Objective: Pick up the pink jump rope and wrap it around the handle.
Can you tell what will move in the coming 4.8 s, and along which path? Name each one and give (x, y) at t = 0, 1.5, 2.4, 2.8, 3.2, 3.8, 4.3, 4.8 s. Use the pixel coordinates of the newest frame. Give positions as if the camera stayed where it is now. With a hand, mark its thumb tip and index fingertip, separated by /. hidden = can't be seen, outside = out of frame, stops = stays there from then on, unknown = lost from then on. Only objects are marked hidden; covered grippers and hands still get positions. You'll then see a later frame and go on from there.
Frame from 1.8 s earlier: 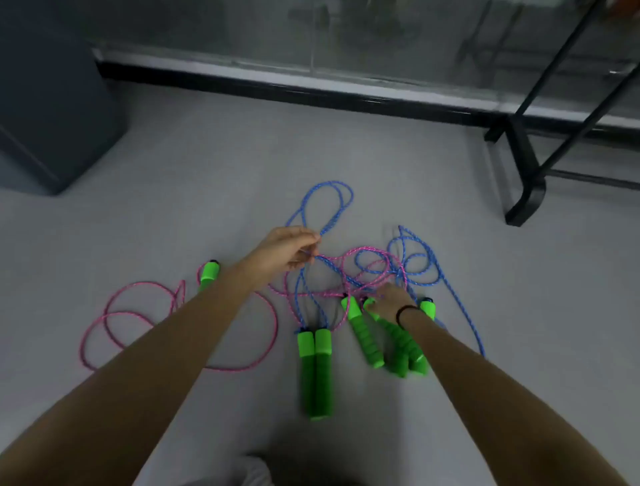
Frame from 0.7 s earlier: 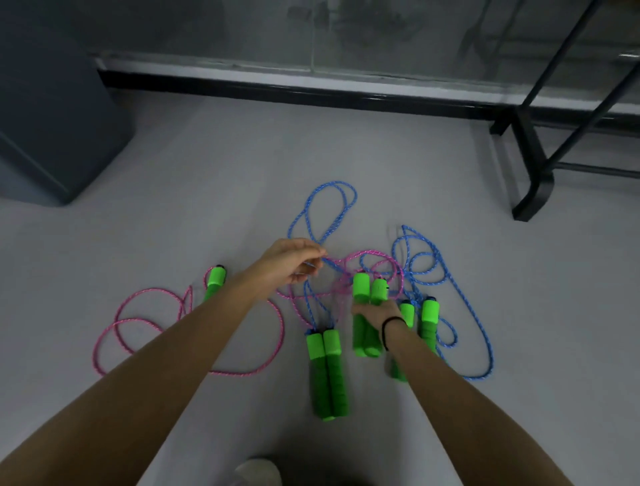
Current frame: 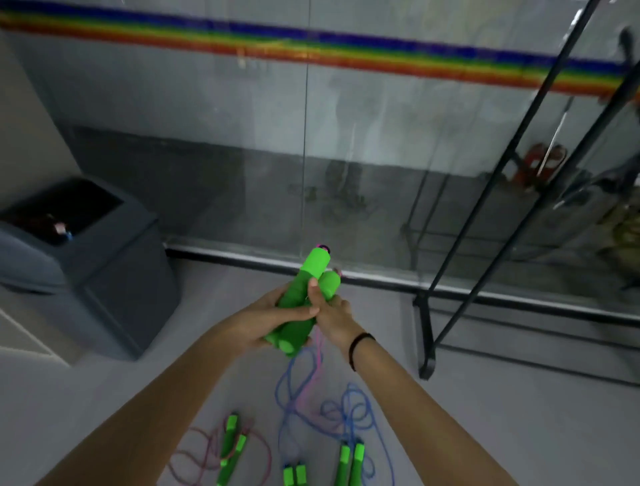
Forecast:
pink jump rope with green handles: (305, 299) (326, 117) (312, 138) (327, 76) (292, 44) (335, 121) (314, 17) (314, 169)
left hand: (316, 315)/(326, 295) (276, 189)/(288, 133) (281, 190)/(293, 146) (292, 165)/(305, 122) (307, 115)/(292, 106) (313, 166)/(321, 132) (326, 105)/(304, 61) (281, 207)/(290, 167)
right hand: (311, 279)/(317, 295) (320, 86)/(316, 92) (302, 130)/(321, 140) (347, 115)/(358, 57) (318, 118)/(314, 162) (313, 47)/(324, 97) (352, 116)/(338, 141) (313, 137)/(325, 143)

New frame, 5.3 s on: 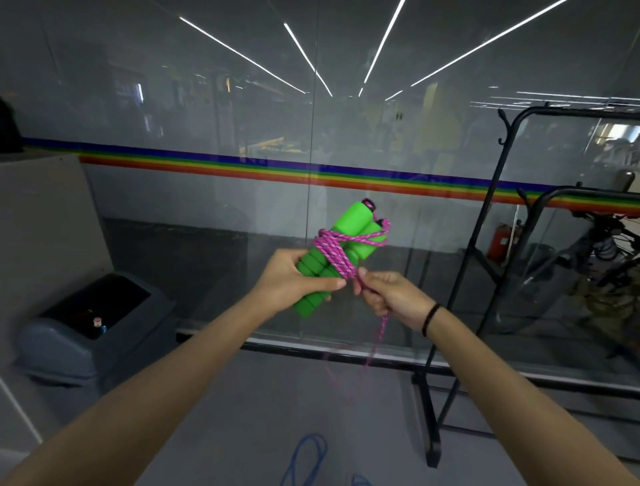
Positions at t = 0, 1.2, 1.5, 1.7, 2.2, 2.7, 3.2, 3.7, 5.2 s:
pink jump rope with green handles: (336, 253) (323, 252) (336, 303) (349, 341) (355, 257) (339, 248) (349, 243) (343, 252) (352, 260)
left hand: (342, 287)/(335, 276) (340, 281)/(327, 283) (329, 326)/(311, 294) (329, 352)/(334, 318) (364, 296)/(358, 282) (358, 270)/(351, 273) (366, 257)/(372, 264) (361, 278)/(354, 273) (371, 282)/(349, 282)
right hand: (354, 274)/(357, 297) (365, 300)/(381, 324) (360, 316)/(361, 312) (348, 318)/(353, 308) (348, 287)/(362, 297) (369, 265)/(370, 261) (375, 254)/(369, 242) (360, 261)/(364, 247) (376, 266)/(382, 265)

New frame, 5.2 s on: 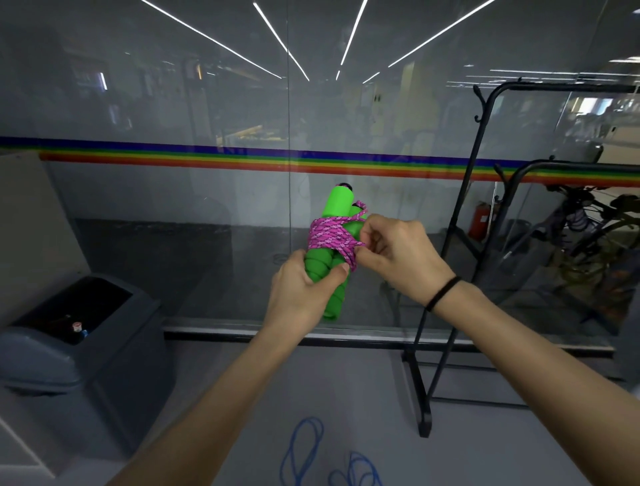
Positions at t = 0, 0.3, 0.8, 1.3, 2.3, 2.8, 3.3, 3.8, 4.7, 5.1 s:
pink jump rope with green handles: (333, 243) (326, 240) (321, 244) (326, 276) (318, 281) (311, 290) (316, 302) (307, 316) (309, 299) (306, 307)
left hand: (352, 264)/(331, 266) (350, 259)/(330, 267) (339, 264)/(340, 273) (338, 290)/(342, 299) (335, 297)/(335, 304) (329, 300)/(330, 313) (331, 309)/(339, 321) (322, 327)/(324, 335) (323, 318)/(326, 326) (330, 350)/(318, 335)
right hand: (357, 248)/(364, 246) (351, 243)/(357, 239) (342, 243)/(357, 251) (345, 268)/(337, 264) (338, 288)/(336, 278) (332, 299)/(334, 292) (331, 306)/(336, 306) (322, 330)/(326, 329) (328, 291)/(332, 280) (319, 313)/(325, 311)

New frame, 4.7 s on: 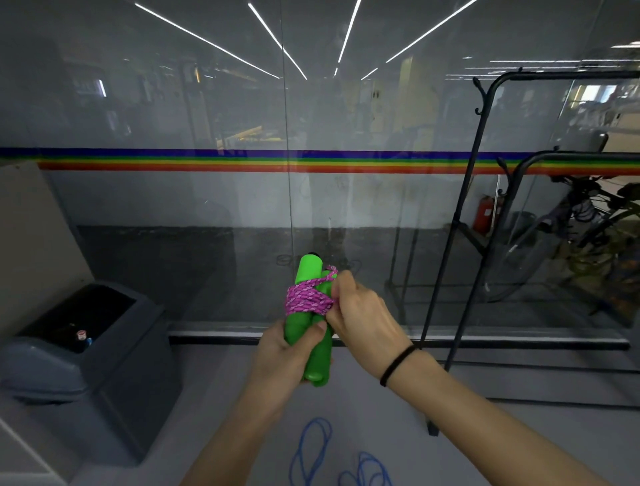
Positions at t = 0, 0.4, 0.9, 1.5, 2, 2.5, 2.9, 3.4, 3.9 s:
pink jump rope with green handles: (309, 305) (305, 313) (316, 323) (300, 344) (312, 353) (293, 364) (295, 385) (348, 388) (429, 316)
left hand: (323, 323)/(326, 332) (331, 357)/(319, 342) (322, 361)/(292, 325) (309, 381)/(305, 337) (327, 392)/(330, 375) (311, 398)/(310, 398) (319, 409)/(314, 388) (348, 343)/(348, 331) (416, 276)/(419, 275)
right hand: (327, 295)/(332, 283) (319, 319)/(325, 317) (338, 341)/(337, 343) (349, 325)/(349, 330) (329, 332)/(330, 338) (315, 335)/(322, 338) (310, 343)/(316, 336) (347, 319)/(348, 312) (428, 282)/(429, 270)

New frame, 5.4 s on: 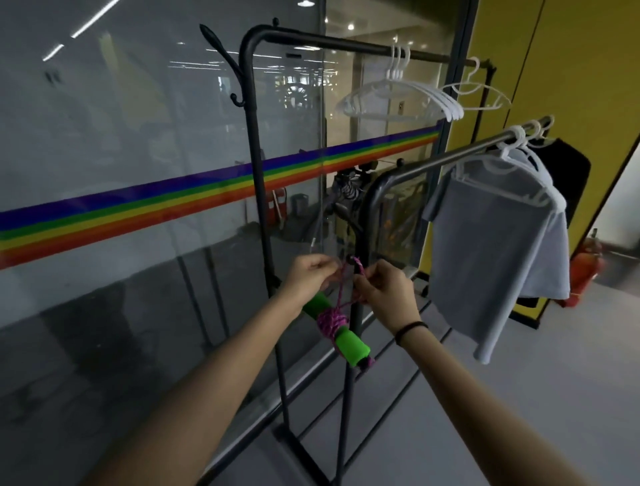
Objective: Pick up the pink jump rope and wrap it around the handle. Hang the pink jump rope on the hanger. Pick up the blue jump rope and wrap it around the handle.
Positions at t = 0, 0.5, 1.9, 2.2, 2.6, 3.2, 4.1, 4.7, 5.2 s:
pink jump rope with green handles: (333, 323) (345, 340) stops
left hand: (336, 263)/(341, 264) outside outside outside outside outside unknown
right hand: (356, 277)/(364, 282) outside outside outside outside outside unknown

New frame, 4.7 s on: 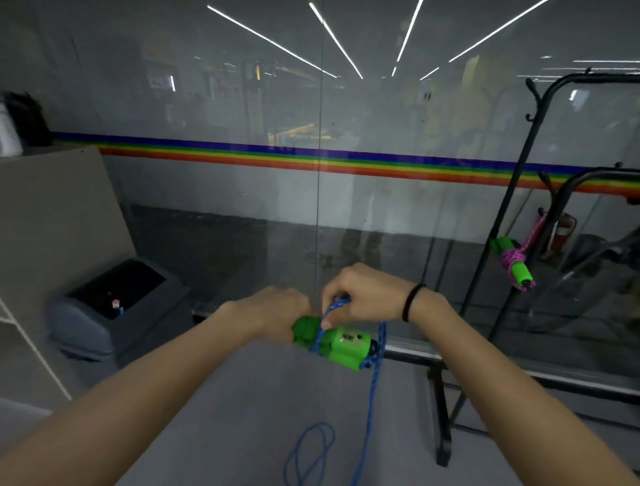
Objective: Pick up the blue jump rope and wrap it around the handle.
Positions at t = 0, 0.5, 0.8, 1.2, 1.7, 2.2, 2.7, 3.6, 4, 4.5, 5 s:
blue jump rope with green handles: (325, 340) (291, 298) (285, 264) (293, 317) (298, 289) (277, 289) (284, 254) (305, 283) (289, 298) (297, 278) (280, 286)
left hand: (301, 335)/(305, 329) (252, 312)/(262, 300) (268, 293)/(265, 278) (271, 316)/(280, 306) (274, 316)/(292, 292) (253, 312)/(261, 296) (281, 279)/(283, 253) (287, 315)/(283, 280) (274, 318)/(276, 300) (274, 317)/(287, 283) (268, 306)/(278, 264)
right hand: (317, 321)/(321, 317) (325, 295)/(330, 306) (289, 290)/(291, 319) (279, 299)/(290, 302) (315, 287)/(322, 293) (341, 297)/(334, 310) (284, 309)/(289, 336) (320, 296)/(323, 315) (300, 322)/(314, 326) (309, 284)/(316, 297) (284, 318)/(303, 326)

